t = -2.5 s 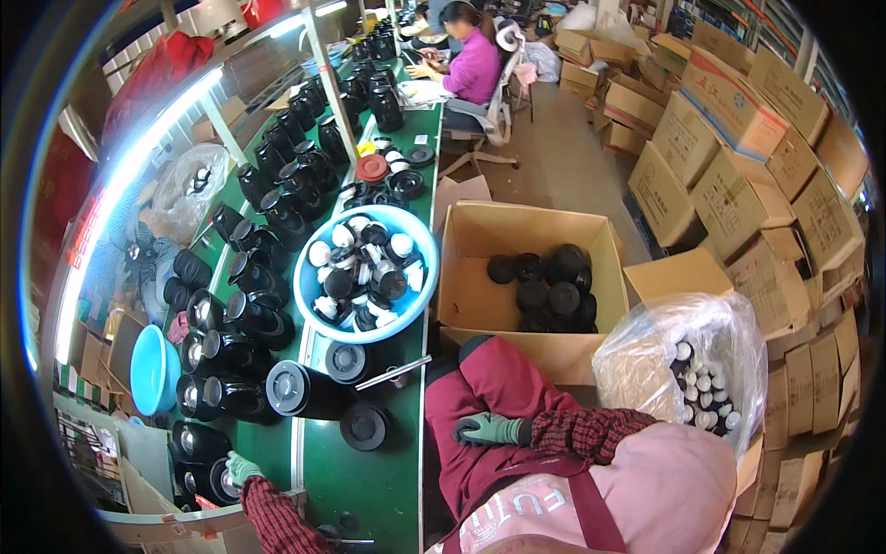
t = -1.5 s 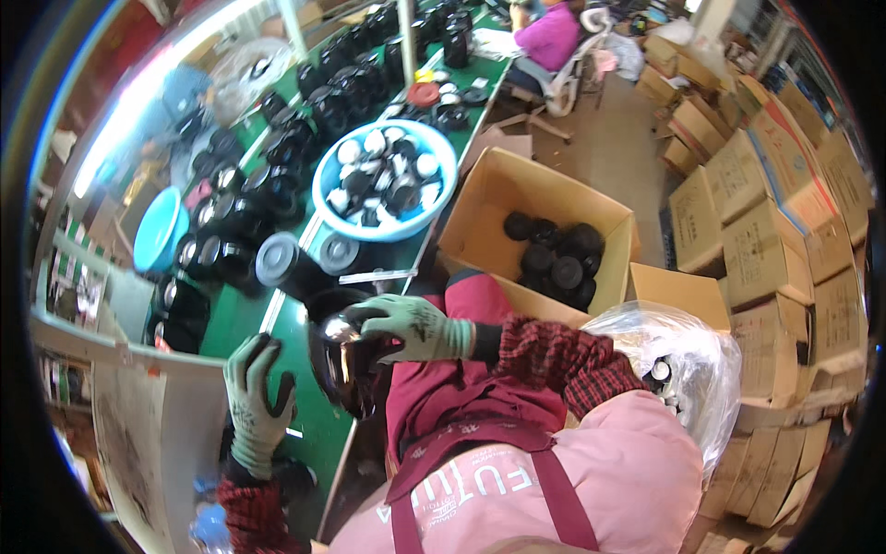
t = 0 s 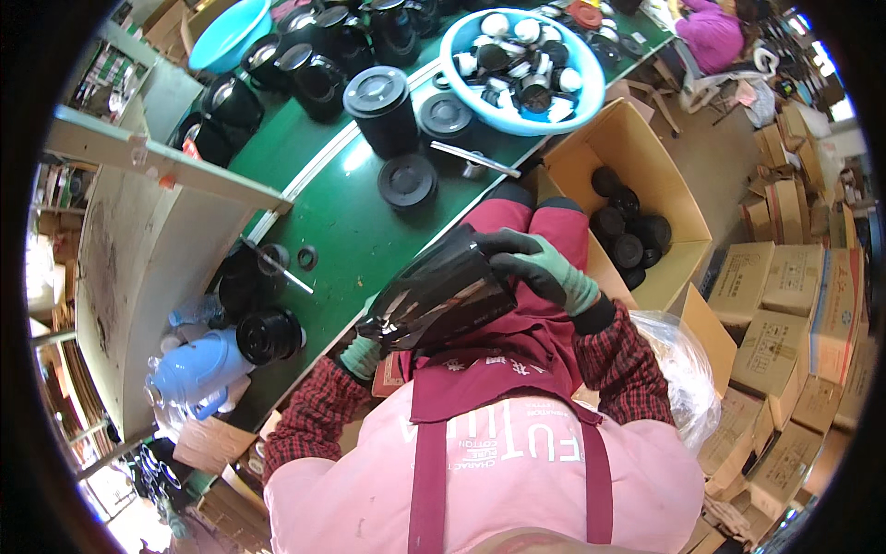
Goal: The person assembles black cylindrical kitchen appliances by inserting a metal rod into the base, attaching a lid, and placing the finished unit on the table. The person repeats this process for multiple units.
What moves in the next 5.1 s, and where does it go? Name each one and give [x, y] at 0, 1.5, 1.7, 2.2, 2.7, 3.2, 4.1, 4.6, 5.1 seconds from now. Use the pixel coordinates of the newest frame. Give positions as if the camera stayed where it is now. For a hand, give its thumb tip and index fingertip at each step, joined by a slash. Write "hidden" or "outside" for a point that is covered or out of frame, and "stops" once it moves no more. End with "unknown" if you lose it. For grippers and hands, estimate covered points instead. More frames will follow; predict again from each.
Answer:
glossy black thermos jug: [440, 294] [472, 265] [459, 276] [469, 281] [471, 275] [485, 274] [498, 252] [506, 256] [566, 274]
round black base cap: [496, 263] [559, 257] [541, 259] [536, 268] [544, 264] [537, 269] [573, 253] [562, 268] [586, 266]
left hand: [423, 293]/[428, 272] [391, 258]/[403, 247] [388, 264]/[397, 241] [446, 285]/[443, 247] [430, 272]/[430, 238] [461, 264]/[470, 226] [448, 264]/[447, 224] [457, 237]/[468, 206] [549, 327]/[567, 269]
right hand: [495, 260]/[475, 244] [538, 282]/[539, 213] [537, 268]/[522, 222] [544, 260]/[542, 212] [533, 266]/[534, 211] [529, 248]/[516, 215] [566, 258]/[570, 212] [573, 252]/[556, 222] [552, 267]/[564, 238]

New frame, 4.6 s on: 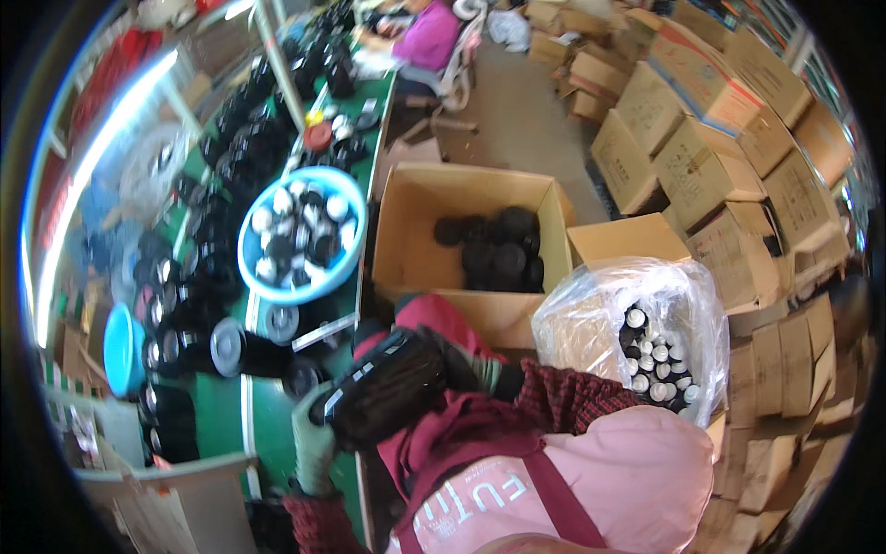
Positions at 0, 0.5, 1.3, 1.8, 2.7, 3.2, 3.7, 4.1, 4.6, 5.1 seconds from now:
glossy black thermos jug: [388, 389] [406, 379] [420, 360] [415, 374] [402, 381] [417, 379] [413, 374] [410, 395] [413, 400] [435, 393]
round black base cap: [438, 355] [445, 342] [459, 320] [403, 366] [384, 369] [401, 369] hidden hidden hidden hidden
metal T-handle socket wrench: [327, 332] [327, 332] [327, 332] [327, 332] [391, 356] [404, 361] [385, 361] [363, 370] [370, 378] [395, 379]
left hand: [342, 410]/[333, 383] [438, 419]/[400, 380] [437, 435]/[422, 408] [443, 397]/[399, 353] [380, 353]/[378, 344] [381, 366]/[379, 353] [385, 326]/[386, 312] [378, 354]/[379, 351] [383, 383]/[377, 366] [390, 389]/[396, 364]
right hand: [431, 339]/[404, 329] [418, 369]/[408, 341] [453, 299]/[418, 308] [377, 319]/[373, 301] [402, 361]/[397, 342] [387, 360]/[372, 337] [343, 378]/[327, 341] [337, 346]/[345, 342] [340, 356]/[351, 353] [409, 383]/[413, 362]

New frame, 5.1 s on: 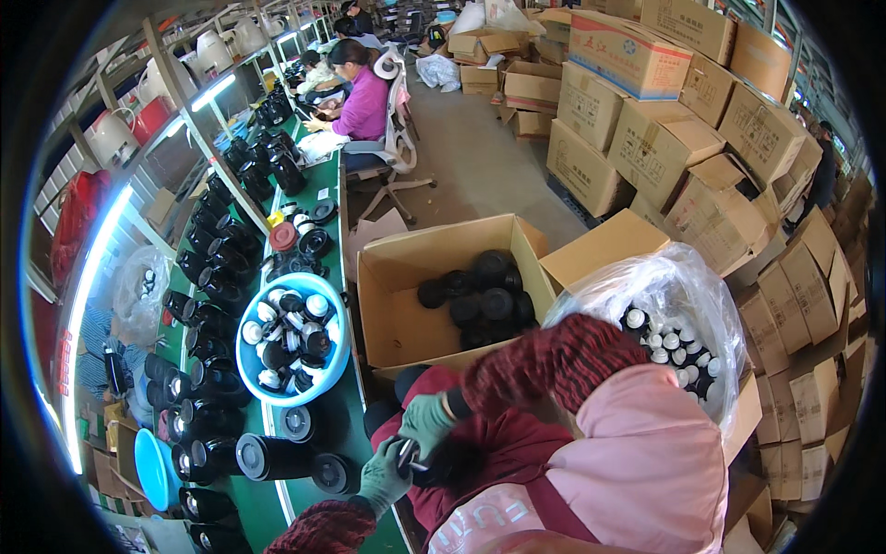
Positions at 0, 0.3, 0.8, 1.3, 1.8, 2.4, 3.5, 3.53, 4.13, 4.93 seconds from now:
glossy black thermos jug: [446, 461] [444, 457] [430, 458] [430, 458] [427, 459] [392, 484] [346, 531] [346, 532] [351, 532] [344, 532]
round black base cap: hidden [428, 451] [411, 456] [411, 456] [407, 457] [366, 487] hidden hidden hidden hidden
metal T-handle socket wrench: [408, 457] [425, 451] [429, 457] [419, 423] [333, 407] [344, 392] [343, 401] stops
black and white stopper lid: hidden hidden hidden hidden hidden hidden hidden hidden [322, 362] [341, 524]
left hand: [408, 466]/[406, 443] [415, 461]/[418, 440] [422, 451]/[428, 438] [400, 426]/[378, 397] [446, 480]/[392, 456] [423, 506]/[372, 504] [370, 538]/[345, 551] [371, 536]/[344, 550] [389, 542]/[352, 537] [394, 537]/[338, 527]
right hand: [424, 456]/[422, 436] [435, 443]/[437, 429] [424, 476]/[436, 486] [428, 433]/[435, 427] [349, 417]/[351, 397] [353, 399]/[363, 386] [325, 420]/[317, 417] [317, 397]/[308, 393] [326, 378]/[324, 361] [349, 517]/[356, 518]

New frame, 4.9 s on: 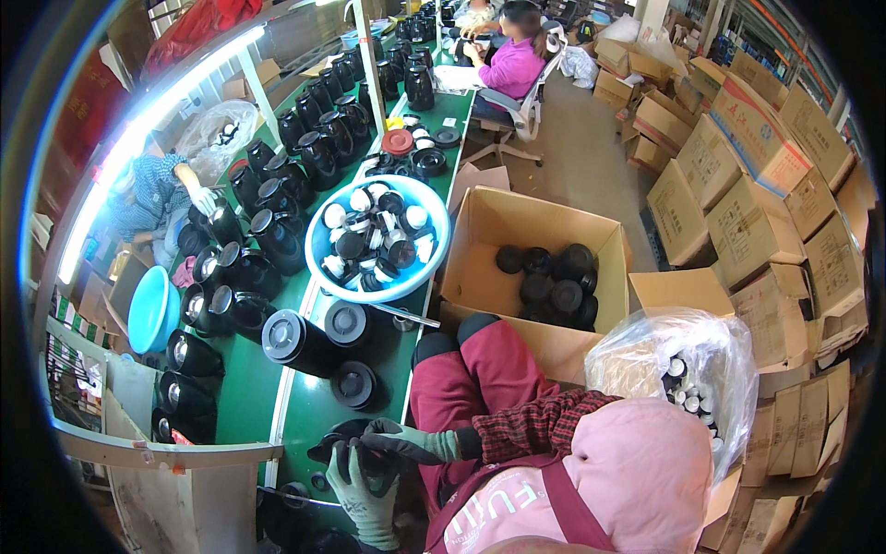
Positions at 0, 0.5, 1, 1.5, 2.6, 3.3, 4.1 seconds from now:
glossy black thermos jug: [360, 452] [347, 448] [353, 449] [355, 447] [355, 456] [351, 458] [356, 473]
black and white stopper lid: [349, 440] [332, 452] [341, 452] [339, 450] [344, 457] hidden hidden
left hand: [399, 474]/[350, 443] [347, 460]/[303, 434] [357, 468]/[323, 427] [349, 461]/[310, 417] [357, 484]/[326, 440] [351, 483]/[334, 436] [377, 497]/[348, 451]
right hand: [363, 436]/[365, 439] [373, 466]/[363, 434] [373, 462]/[363, 434] [372, 463]/[362, 435] [370, 459]/[356, 434] [369, 447]/[352, 427] [387, 452]/[368, 437]

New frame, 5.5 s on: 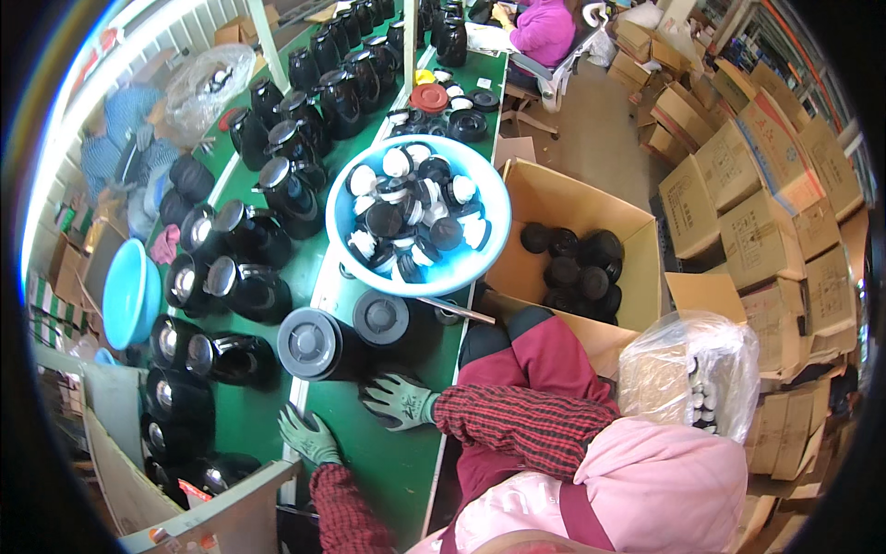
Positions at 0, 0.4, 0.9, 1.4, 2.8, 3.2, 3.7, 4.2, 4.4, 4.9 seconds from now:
glossy black thermos jug: [224, 475] [224, 475] [224, 475] [216, 465] [419, 463] [421, 460] [437, 467] [412, 477] [393, 485] [417, 478]
left hand: [311, 414]/[285, 403] [311, 415]/[284, 402] [315, 406]/[284, 401] [226, 411]/[196, 424] [358, 500]/[309, 487] [404, 459]/[392, 445] [417, 456]/[405, 441] [421, 459]/[410, 443] stops
right hand: [387, 427]/[362, 400] [382, 425]/[359, 399] [395, 418]/[372, 391] [392, 423]/[375, 397] [448, 465]/[427, 444] [473, 453]/[458, 425] [475, 441]/[443, 417] [411, 411]/[399, 396] [399, 427]/[375, 386] [375, 417]/[364, 362]

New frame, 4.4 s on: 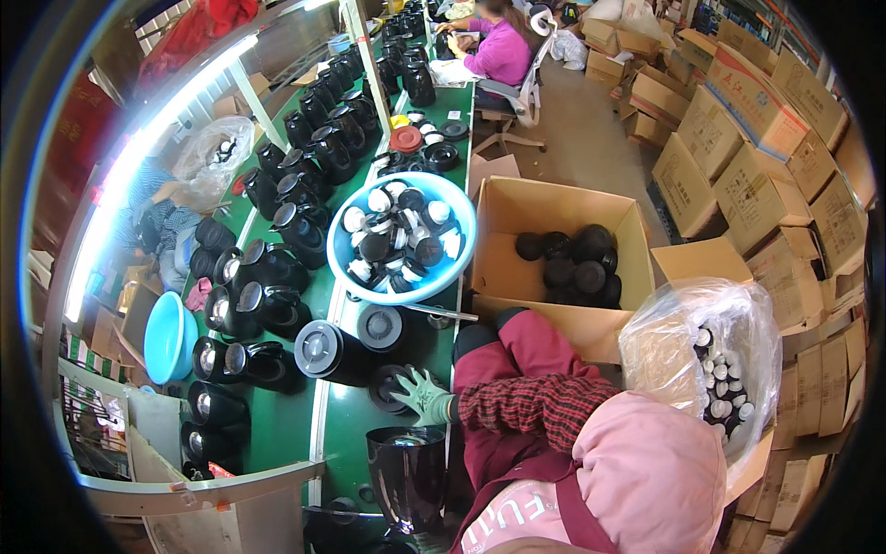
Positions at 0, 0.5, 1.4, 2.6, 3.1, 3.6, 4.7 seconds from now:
glossy black thermos jug: [407, 478] [428, 470] [431, 457] [458, 447] [459, 419] [466, 437] [481, 420]
round black base cap: [392, 388] [395, 385] [454, 405] [508, 382] [515, 357] [534, 380] [542, 367]
left hand: [430, 459]/[421, 446] [430, 457]/[421, 444] [441, 456]/[430, 440] [440, 465]/[425, 439] [409, 464]/[413, 442] [440, 446]/[428, 416] [446, 443]/[428, 420]
right hand: [415, 428]/[391, 392] [392, 419]/[379, 372] [455, 435]/[419, 390] [489, 393]/[456, 367] [495, 375]/[468, 339] [522, 415]/[493, 370] [504, 368]/[478, 356]

